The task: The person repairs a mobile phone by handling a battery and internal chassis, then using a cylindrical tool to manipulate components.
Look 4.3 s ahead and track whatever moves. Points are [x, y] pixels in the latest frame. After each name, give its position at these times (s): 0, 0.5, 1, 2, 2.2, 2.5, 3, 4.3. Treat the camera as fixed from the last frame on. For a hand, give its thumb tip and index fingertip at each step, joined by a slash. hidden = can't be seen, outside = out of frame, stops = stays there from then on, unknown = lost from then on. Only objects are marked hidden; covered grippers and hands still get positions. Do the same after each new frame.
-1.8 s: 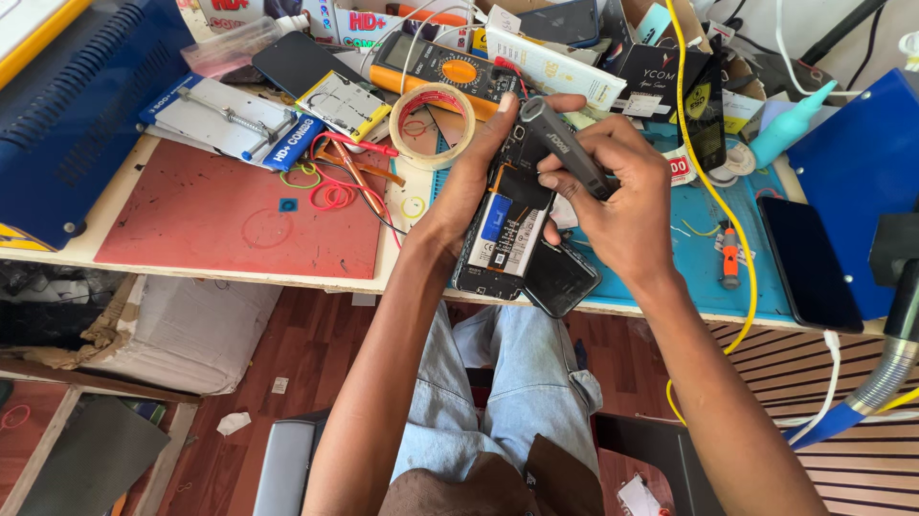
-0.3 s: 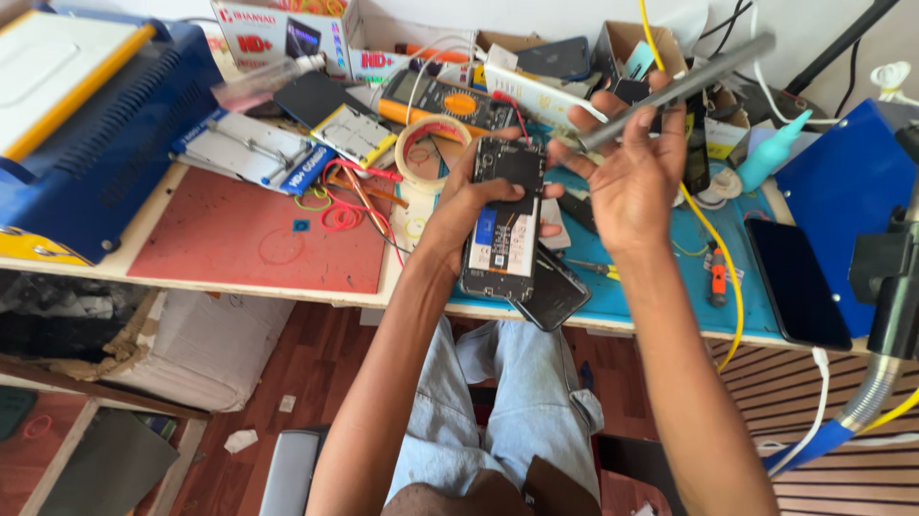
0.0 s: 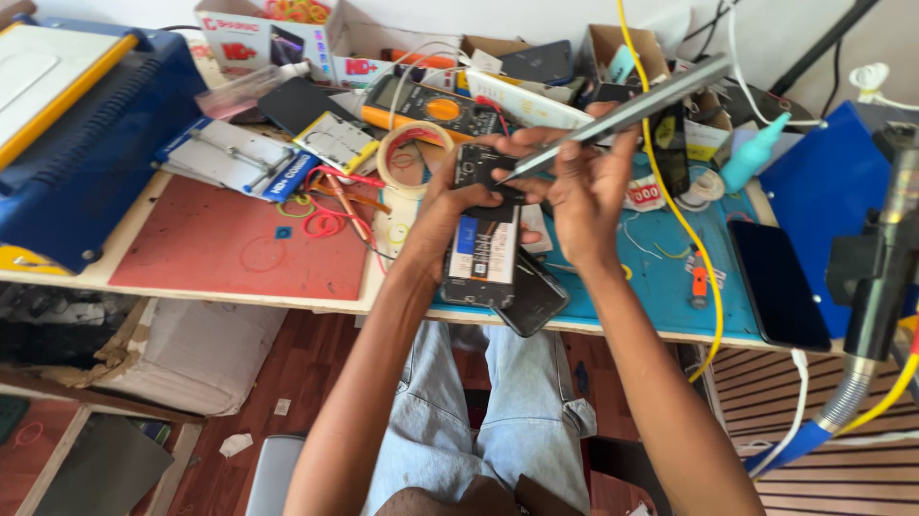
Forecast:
opened phone chassis with battery: [484, 226] [485, 225] [487, 226] [486, 226] [486, 226] [488, 228] [486, 226] [450, 187]
gray cylindrical electric screwdriver: [620, 118] [617, 127] [623, 126] [610, 142] [609, 143] [610, 143] [609, 143] [552, 229]
left hand: [491, 201]/[500, 142] [493, 200]/[501, 137] [492, 199]/[503, 139] [478, 195]/[501, 136] [481, 195]/[500, 136] [482, 194]/[503, 137] [482, 194]/[502, 136] [438, 103]/[479, 125]
right hand: [570, 144]/[587, 107] [561, 158]/[584, 120] [560, 160]/[584, 126] [543, 173]/[569, 144] [542, 174]/[569, 145] [540, 176]/[570, 147] [535, 177]/[566, 153] [553, 266]/[546, 246]

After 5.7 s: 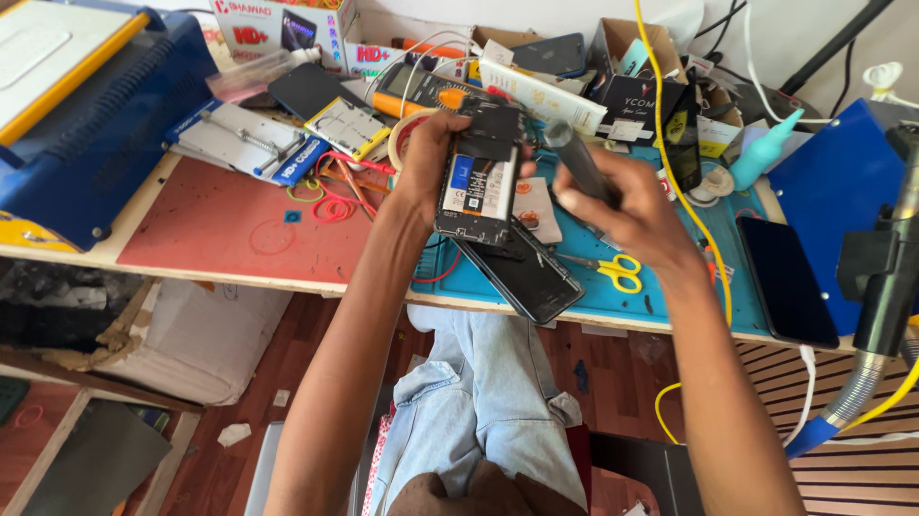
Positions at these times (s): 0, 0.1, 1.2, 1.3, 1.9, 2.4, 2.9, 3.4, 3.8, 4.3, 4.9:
opened phone chassis with battery: [481, 171] [482, 164] [490, 97] [490, 97] [489, 103] [489, 106] [502, 115] [491, 114] [476, 107] stops
gray cylindrical electric screwdriver: [580, 163] [556, 148] [558, 123] [555, 123] [539, 160] [550, 145] [556, 130] [558, 121] [643, 96] [634, 119] [623, 124]
left hand: [465, 122]/[514, 136] [469, 117]/[512, 125] [482, 142]/[469, 54] [482, 146]/[466, 55] [501, 172]/[462, 62] [508, 176]/[461, 70] [518, 190]/[495, 80] [512, 179]/[481, 88] [506, 169]/[489, 101] [499, 167]/[491, 113] [500, 171]/[500, 112]
right hand: [561, 199]/[566, 195] [544, 185]/[547, 181] [528, 163]/[530, 156] [527, 161]/[530, 155] [525, 171]/[523, 154] [526, 175]/[529, 162] [525, 185]/[533, 177] [531, 182]/[530, 163] [591, 128]/[607, 94] [567, 143]/[583, 122] [548, 151]/[569, 132]

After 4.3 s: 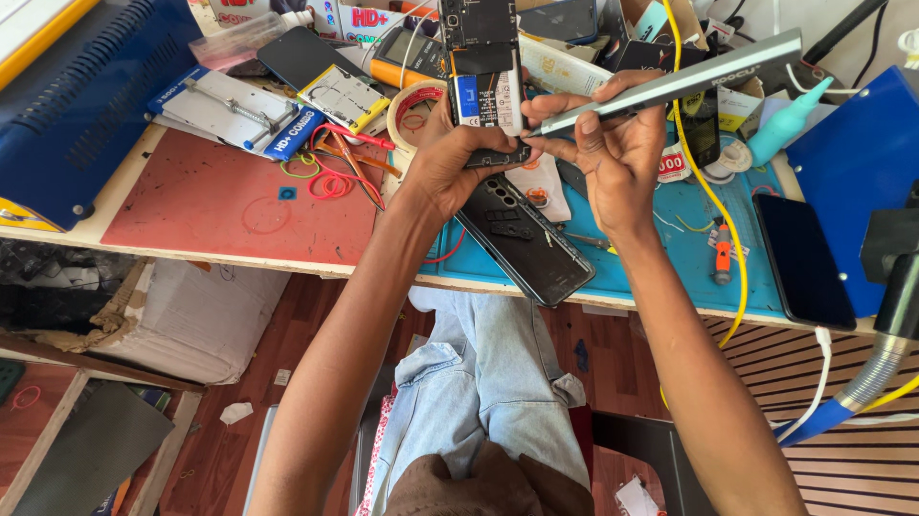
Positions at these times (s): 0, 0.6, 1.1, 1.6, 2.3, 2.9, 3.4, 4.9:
opened phone chassis with battery: [485, 79] [486, 80] [487, 80] [493, 82] [493, 85] [492, 87] [490, 87] [446, 80]
gray cylindrical electric screwdriver: [663, 87] [652, 93] [640, 105] [629, 110] [629, 105] [624, 105] [637, 99] [507, 200]
left hand: [510, 142]/[501, 82] [510, 146]/[511, 80] [505, 143]/[502, 89] [497, 112]/[505, 95] [461, 60]/[514, 77] [461, 61]/[516, 76] [458, 61]/[521, 78] [407, 57]/[475, 62]
right hand: [587, 114]/[605, 91] [566, 123]/[589, 102] [554, 134]/[576, 112] [546, 135]/[568, 120] [546, 135]/[566, 118] [542, 136]/[563, 119] [553, 134]/[568, 108] [545, 214]/[532, 193]

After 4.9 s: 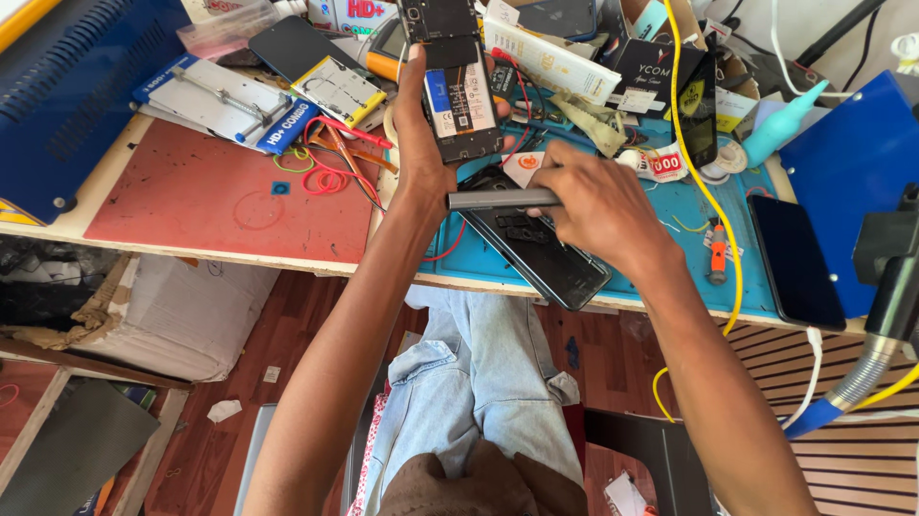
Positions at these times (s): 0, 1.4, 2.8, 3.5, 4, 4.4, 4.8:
opened phone chassis with battery: [451, 76] [500, 67] [495, 75] [495, 67] [507, 72] [521, 79] [526, 79]
gray cylindrical electric screwdriver: [510, 199] [576, 128] [540, 173] [540, 177] [581, 134] [550, 162] [552, 153]
left hand: [412, 52]/[480, 59] [445, 39]/[521, 45] [453, 49]/[527, 55] [487, 100]/[501, 57] [485, 113]/[511, 62] [491, 100]/[526, 73] [491, 105]/[529, 64]
right hand: [547, 213]/[535, 193] [522, 136]/[529, 129] [519, 150]/[522, 132] [517, 155]/[520, 138] [532, 143]/[537, 137] [527, 164]/[533, 145] [546, 150]/[543, 136]

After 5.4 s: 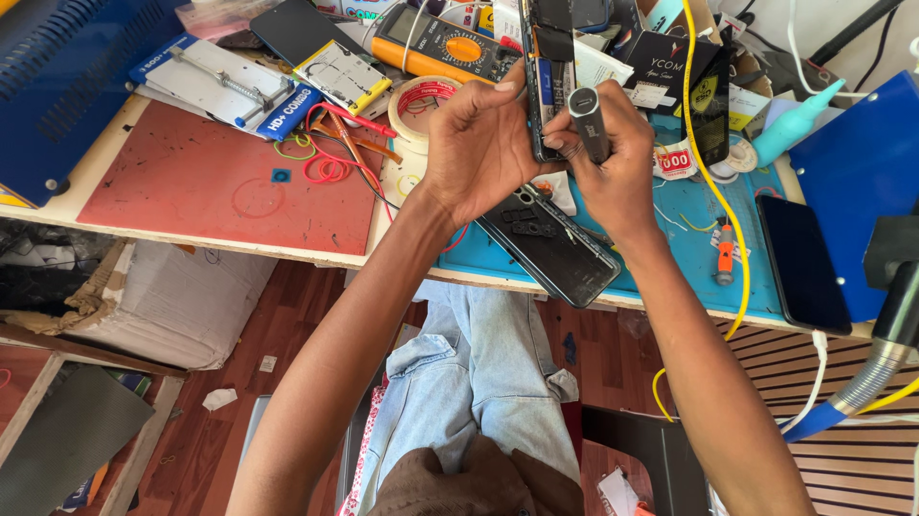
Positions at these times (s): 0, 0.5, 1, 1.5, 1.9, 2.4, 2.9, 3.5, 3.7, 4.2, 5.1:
opened phone chassis with battery: [551, 72] [544, 72] [533, 73] [518, 67] [515, 66] [518, 65] [529, 73] stops
gray cylindrical electric screwdriver: [590, 126] [564, 161] [574, 152] [564, 176] [549, 200] [649, 65] [673, 63] [689, 81] [691, 81] [688, 88] [685, 91]
left hand: [502, 87]/[555, 63] [504, 91]/[552, 68] [491, 78]/[546, 55] [480, 74]/[530, 57] [474, 75]/[526, 48] [501, 113]/[517, 46] [516, 128]/[512, 33] [513, 131]/[517, 38] [512, 131]/[518, 39] [512, 132]/[514, 38] [505, 94]/[508, 27]
right hand: [552, 131]/[553, 126] [539, 139]/[548, 134] [543, 152]/[534, 125] [532, 150]/[527, 121] [522, 155]/[521, 122] [577, 116]/[612, 77] [653, 90]/[670, 42] [616, 107]/[639, 80] [615, 109]/[638, 82] [602, 116]/[633, 93] [595, 123]/[627, 92]

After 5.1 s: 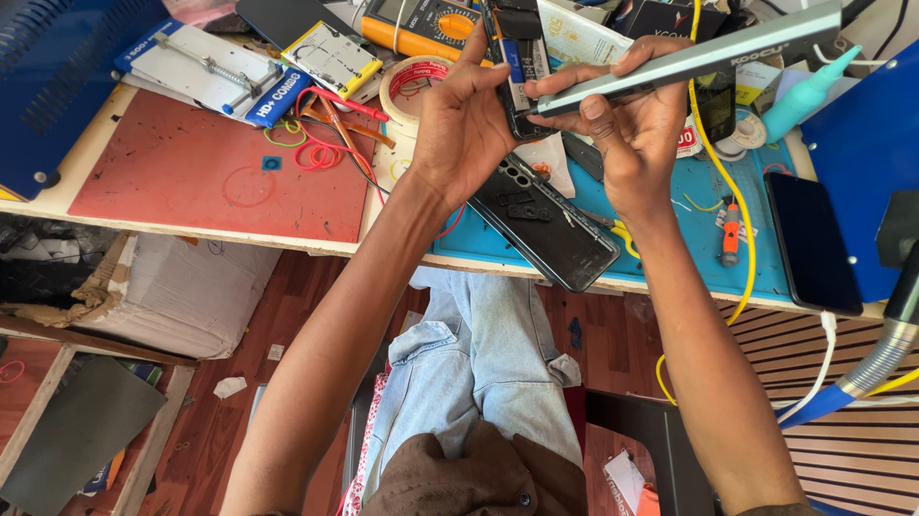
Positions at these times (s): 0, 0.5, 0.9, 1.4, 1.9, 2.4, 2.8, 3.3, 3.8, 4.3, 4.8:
opened phone chassis with battery: [523, 54] [522, 57] [522, 62] [529, 58] [531, 57] [514, 43] [505, 71] [513, 79] [507, 75] [501, 77] [509, 76]
gray cylindrical electric screwdriver: [686, 62] [686, 63] [681, 65] [686, 61] [683, 57] [676, 59] [573, 179] [585, 224] [562, 231] [569, 226] [592, 166]
left hand: [497, 72]/outside [473, 34]/[528, 11] [466, 34]/[536, 28] [480, 45]/[520, 8] [487, 41]/[525, 7] [530, 57]/outside [503, 52]/[498, 28] [507, 46]/[514, 35] [470, 33]/[525, 58] [472, 34]/[502, 37] [494, 43]/[505, 34]
right hand: [590, 99]/[624, 65] [583, 102]/[623, 66] [577, 103]/[616, 73] [581, 98]/[620, 69] [573, 98]/[605, 76] [657, 66]/[650, 44] [582, 215]/[579, 190] [605, 245]/[619, 231] [599, 251]/[592, 223] [600, 251]/[600, 238] [591, 201]/[606, 188]

